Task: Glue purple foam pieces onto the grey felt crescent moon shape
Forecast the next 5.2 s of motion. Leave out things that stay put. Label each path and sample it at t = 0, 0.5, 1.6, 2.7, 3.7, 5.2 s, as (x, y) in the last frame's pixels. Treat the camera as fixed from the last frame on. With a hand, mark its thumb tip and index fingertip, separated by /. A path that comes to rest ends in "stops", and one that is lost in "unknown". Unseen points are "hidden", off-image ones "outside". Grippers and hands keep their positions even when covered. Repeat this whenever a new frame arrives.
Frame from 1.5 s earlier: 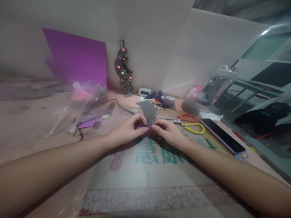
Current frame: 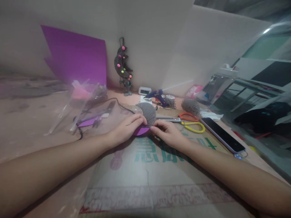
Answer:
left hand: (144, 119)/(145, 126) (149, 125)/(146, 126) (148, 126)/(145, 126) (149, 127)/(146, 127) (148, 126)/(146, 126) (145, 121)/(145, 120)
right hand: (151, 128)/(152, 133) (152, 128)/(154, 133) (155, 125)/(154, 121) (155, 128)/(152, 124) (151, 127)/(151, 128) (164, 111)/(162, 114)

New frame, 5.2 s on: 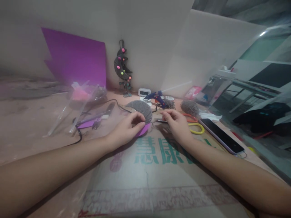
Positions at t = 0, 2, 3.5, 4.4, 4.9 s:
grey yarn-wrapped purple crescent moon: (143, 113) (147, 108) (135, 111) stops
blue hot glue gun: (156, 96) (156, 96) (156, 96) (159, 94) (174, 94)
right hand: (163, 112)/(162, 115) (157, 121)/(156, 123) (168, 107)/(168, 104) (159, 99)/(161, 99) (169, 99)/(167, 100)

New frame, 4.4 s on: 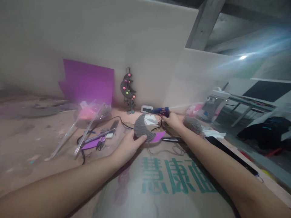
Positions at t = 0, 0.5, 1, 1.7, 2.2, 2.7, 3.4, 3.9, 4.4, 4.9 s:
blue hot glue gun: (161, 111) (178, 114) (180, 140) (174, 145) (174, 145) (173, 145) (174, 145) (174, 145) (175, 144) (177, 142)
left hand: (148, 135)/(148, 131) (146, 133)/(144, 136) (145, 132)/(141, 140) (143, 131)/(139, 136) stops
right hand: (162, 116)/(163, 116) (173, 118)/(171, 119) (177, 143)/(171, 142) (169, 149)/(172, 150) (169, 149)/(172, 149) (168, 149)/(171, 149) (168, 149)/(174, 151) (169, 148)/(171, 149) (170, 146)/(176, 149) (172, 143)/(173, 145)

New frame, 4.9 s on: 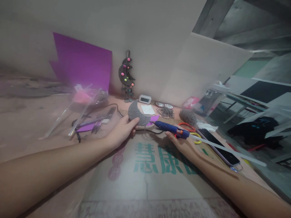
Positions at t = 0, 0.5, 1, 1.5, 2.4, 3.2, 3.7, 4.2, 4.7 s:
grey yarn-wrapped purple crescent moon: (138, 115) (138, 115) (139, 116) (140, 115) (143, 118) (139, 116) (138, 115) (141, 119) (146, 122)
blue hot glue gun: (171, 129) (172, 128) (172, 127) (172, 126) (185, 105) (156, 105) stops
left hand: (140, 118)/(135, 123) (140, 119)/(136, 123) (141, 120)/(136, 124) (142, 120)/(137, 125) (144, 122)/(140, 125) (144, 122)/(140, 127) (143, 121)/(141, 128) (146, 126)/(145, 121) (145, 124)/(141, 110)
right hand: (166, 131)/(167, 133) (167, 130)/(168, 132) (168, 129)/(170, 132) (168, 128)/(170, 131) (181, 109)/(180, 109) (165, 106)/(165, 108) (151, 138)/(151, 139) (159, 131)/(156, 131) (168, 123)/(168, 126)

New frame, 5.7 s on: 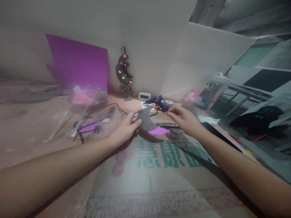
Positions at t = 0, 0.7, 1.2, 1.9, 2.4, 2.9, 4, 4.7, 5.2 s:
grey yarn-wrapped purple crescent moon: (147, 121) (147, 121) (148, 122) (148, 123) (150, 123) (149, 123) (149, 122) (142, 115) (148, 120)
left hand: (144, 121)/(143, 110) (143, 121)/(144, 112) (144, 121)/(144, 114) (142, 121)/(144, 121) (151, 136)/(151, 123) (151, 134)/(151, 125) (144, 136)/(149, 128) (140, 121)/(141, 120) (145, 126)/(145, 126)
right hand: (168, 113)/(168, 116) (159, 126)/(162, 134) (160, 129)/(161, 133) (158, 122)/(153, 122) (156, 129)/(155, 130) (156, 128)/(153, 131) (155, 131)/(153, 131) (178, 107)/(174, 109) (198, 96)/(197, 107)

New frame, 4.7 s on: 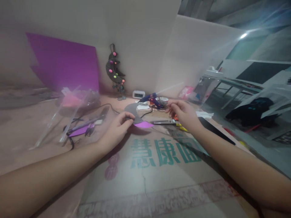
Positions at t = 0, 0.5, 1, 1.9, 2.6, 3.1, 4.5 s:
grey yarn-wrapped purple crescent moon: (135, 114) (141, 119) (142, 123) (144, 126) (145, 132) (146, 137) (138, 117)
small dark thread snips: (89, 131) (89, 131) (89, 131) (89, 131) (89, 131) (84, 126) (146, 129)
left hand: (133, 120)/(134, 119) (138, 126)/(138, 125) (138, 129)/(139, 128) (140, 133)/(144, 131) unknown
right hand: (171, 104)/(168, 106) (190, 92)/(190, 102) (186, 110)/(180, 109) (178, 112)/(180, 115) (95, 126)/(92, 128) (82, 122)/(83, 125) (156, 139)/(149, 128)

